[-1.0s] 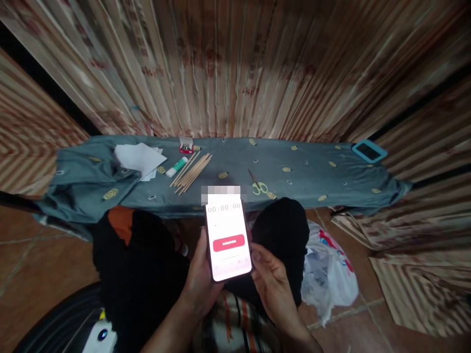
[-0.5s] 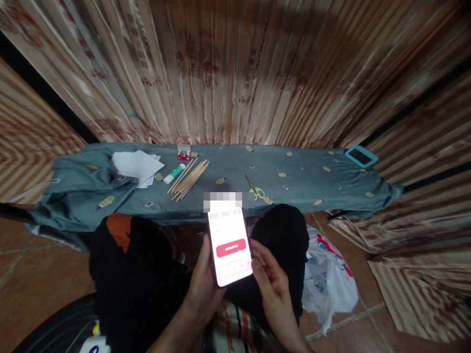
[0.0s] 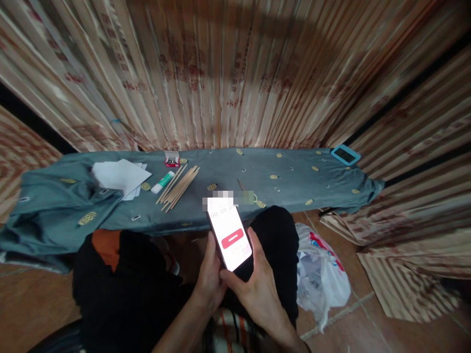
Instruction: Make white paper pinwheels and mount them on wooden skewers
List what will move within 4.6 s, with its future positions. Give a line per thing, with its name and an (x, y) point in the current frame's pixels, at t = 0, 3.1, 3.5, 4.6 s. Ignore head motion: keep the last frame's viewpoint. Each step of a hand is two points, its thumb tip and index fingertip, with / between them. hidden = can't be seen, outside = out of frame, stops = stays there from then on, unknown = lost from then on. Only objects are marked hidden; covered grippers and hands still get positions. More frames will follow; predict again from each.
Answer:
black smartphone: (230, 233) (316, 173) (315, 172) (307, 173)
right hand: (226, 271)/(248, 230) (311, 181)/(327, 178) (306, 176)/(323, 171) (217, 184)/(216, 174)

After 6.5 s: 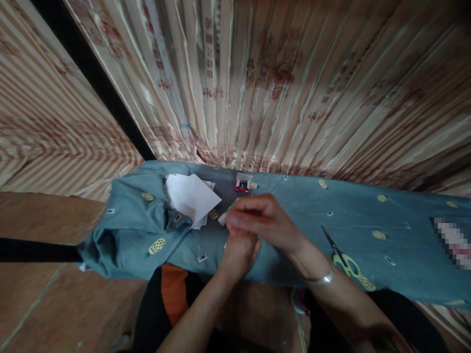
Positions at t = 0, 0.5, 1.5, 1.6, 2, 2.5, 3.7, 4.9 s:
square white paper sheet: (197, 198) (198, 198) (195, 198) (195, 198) (200, 199) (196, 192) (296, 227) (298, 233)
right hand: (225, 222)/(224, 236) (210, 198)/(216, 201) (231, 255)/(224, 256) (217, 211)/(220, 220) (209, 198)/(216, 199) (215, 186)/(218, 194) (307, 256)/(305, 232) (298, 221)/(291, 220)

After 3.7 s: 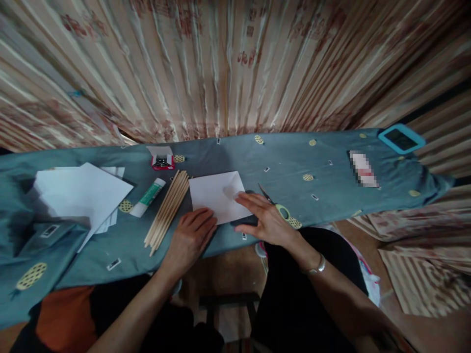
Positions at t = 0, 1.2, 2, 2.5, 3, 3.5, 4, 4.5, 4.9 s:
square white paper sheet: (219, 198) (220, 204) (220, 204) (220, 201) (223, 199) (225, 198) (226, 200) (225, 205) (222, 207)
left hand: (214, 227)/(218, 220) (222, 237)/(227, 218) (230, 247)/(228, 221) (231, 247)/(228, 220) (231, 245)/(228, 218) (230, 245)/(228, 218) (227, 249)/(226, 222) (209, 268)/(211, 242) (208, 263)/(209, 239)
right hand: (237, 223)/(235, 200) (227, 190)/(223, 190) (222, 189)/(220, 190) (222, 193)/(220, 178) (226, 212)/(226, 190) (248, 196)/(246, 178) (257, 194)/(253, 177) (261, 192)/(255, 177) (238, 202)/(240, 192)

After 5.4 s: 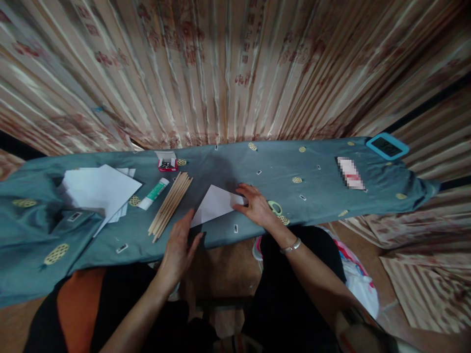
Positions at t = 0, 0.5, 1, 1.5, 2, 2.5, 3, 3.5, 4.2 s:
square white paper sheet: (216, 203) (218, 201) (226, 201) (218, 213) (219, 214) (216, 211) stops
left hand: (200, 233)/(195, 210) (195, 222)/(199, 203) (222, 218)/(232, 212) (204, 229)/(212, 226) (201, 227)/(203, 220) (226, 242)/(231, 222) (229, 243)/(227, 220) stops
right hand: (234, 205)/(233, 192) (237, 206)/(234, 203) (229, 225)/(227, 225) (240, 220)/(227, 215) (235, 214)/(237, 218) (233, 209)/(234, 211) stops

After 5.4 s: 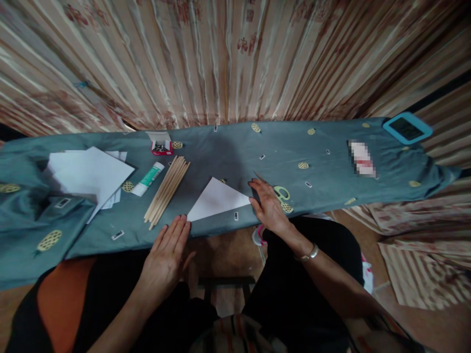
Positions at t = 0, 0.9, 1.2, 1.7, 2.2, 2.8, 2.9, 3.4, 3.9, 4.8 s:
square white paper sheet: (216, 199) (216, 199) (222, 179) (222, 198) (212, 188) (207, 190) (206, 189) (191, 169) (191, 163) (180, 157)
green-handled scissors: (277, 192) (277, 192) (277, 192) (277, 192) (277, 192) (277, 192) (277, 192) (273, 190) (270, 188) (232, 189)
left hand: (191, 245)/(192, 222) (189, 244)/(189, 221) (184, 239)/(178, 213) (210, 198)/(208, 188) (200, 185)/(198, 186) (197, 188)/(196, 183) (194, 187)/(193, 180) (180, 174)/(176, 167) (183, 175)/(178, 165) (170, 168)/(166, 160)
right hand: (251, 198)/(248, 184) (243, 198)/(243, 198) (248, 189)/(246, 188) (249, 192)/(239, 192) (244, 188)/(229, 187) (217, 207)/(211, 197) (227, 198)/(222, 190) (279, 190)/(279, 186) (278, 198)/(277, 189) (238, 200)/(232, 191)

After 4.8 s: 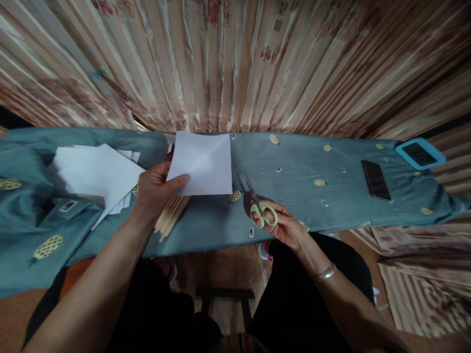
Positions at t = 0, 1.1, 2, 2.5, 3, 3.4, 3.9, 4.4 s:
square white paper sheet: (202, 165) (213, 172) (212, 174) (217, 180) (216, 180) (221, 182) stops
green-handled scissors: (258, 206) (248, 217) stops
left hand: (191, 177)/(185, 167) (202, 184)/(197, 172) (201, 185)/(196, 173) (206, 189)/(202, 177) (205, 189)/(200, 177) (208, 192)/(205, 181) stops
right hand: (262, 218)/(252, 205) (253, 235)/(239, 220) (248, 233)/(240, 221) (248, 233)/(238, 221) (246, 232)/(239, 220) (247, 233)/(242, 224) (246, 231)/(242, 224) (246, 232)/(243, 219)

